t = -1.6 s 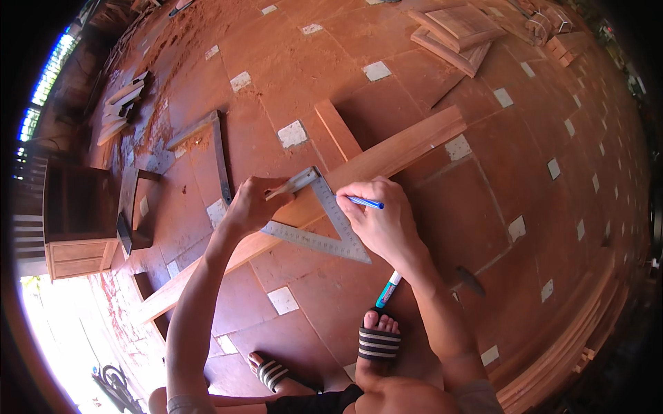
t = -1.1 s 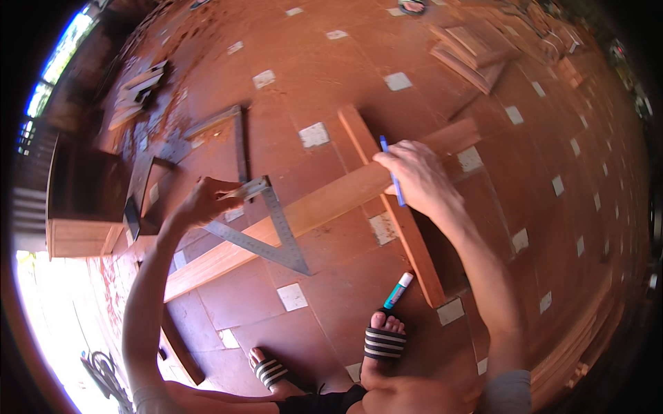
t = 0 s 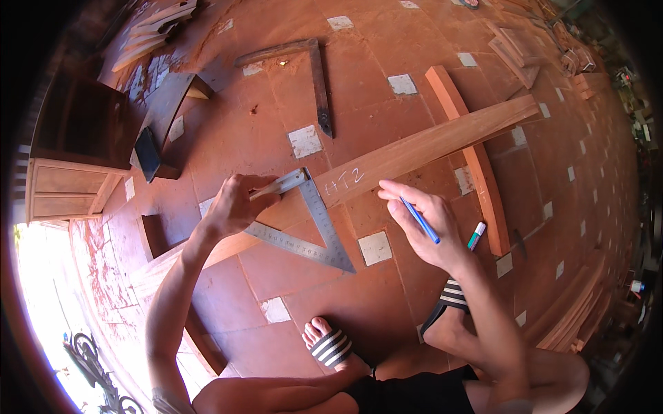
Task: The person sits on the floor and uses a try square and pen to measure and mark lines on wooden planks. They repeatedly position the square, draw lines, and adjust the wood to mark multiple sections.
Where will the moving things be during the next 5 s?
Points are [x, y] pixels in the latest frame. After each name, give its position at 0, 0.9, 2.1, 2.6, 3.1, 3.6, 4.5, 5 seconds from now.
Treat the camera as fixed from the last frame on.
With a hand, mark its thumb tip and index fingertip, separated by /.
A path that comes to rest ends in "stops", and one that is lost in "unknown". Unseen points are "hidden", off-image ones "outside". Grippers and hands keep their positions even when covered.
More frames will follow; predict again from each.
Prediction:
metal triangular try square: [319, 213] [321, 211] [341, 202] [344, 189] [244, 179] [241, 241] [238, 238] [238, 247]
blue ballpoint pen: [420, 219] [357, 220] [388, 195] [422, 198] [295, 192] [268, 186] [268, 182] [198, 222]
left hand: [274, 198]/[275, 180] [275, 196]/[277, 179] [295, 185]/[294, 168] [291, 177]/[290, 167] [227, 183]/[240, 160] [235, 255]/[251, 254] [239, 247]/[251, 253] [240, 248]/[251, 250]
right hand: [390, 198]/[385, 179] [335, 216]/[338, 213] [362, 188]/[362, 181] [388, 185]/[380, 183] [240, 190]/[246, 182] [257, 205]/[252, 187] [259, 205]/[254, 186] [198, 247]/[212, 238]

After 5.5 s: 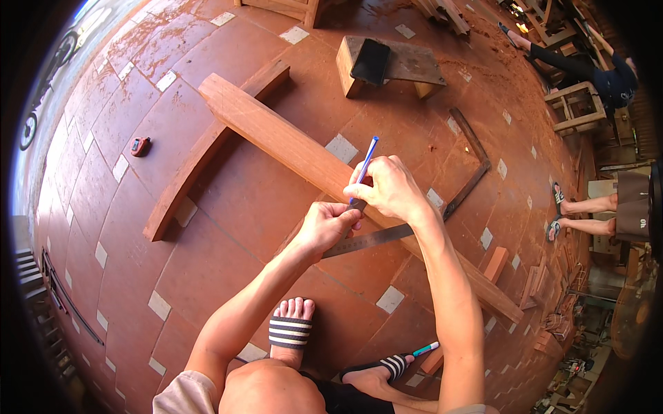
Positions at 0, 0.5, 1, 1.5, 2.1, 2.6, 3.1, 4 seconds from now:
metal triangular try square: [354, 211] [356, 209] [355, 194] [343, 186] [343, 186] [343, 186] [337, 193] [336, 208]
blue ballpoint pen: [365, 168] [362, 166] [413, 203] [404, 198] [405, 198] [407, 199] [374, 158] [346, 157]
left hand: [359, 212]/[360, 224] [360, 213]/[360, 225] [356, 206]/[355, 221] [340, 197]/[341, 210] [339, 196]/[344, 205] [340, 197]/[343, 209] stops
right hand: [349, 190]/[357, 185] [350, 184]/[356, 181] [392, 197]/[397, 181] [384, 193]/[389, 175] [386, 194]/[390, 173] [386, 194]/[390, 173] [346, 168]/[345, 167] [330, 176]/[335, 175]

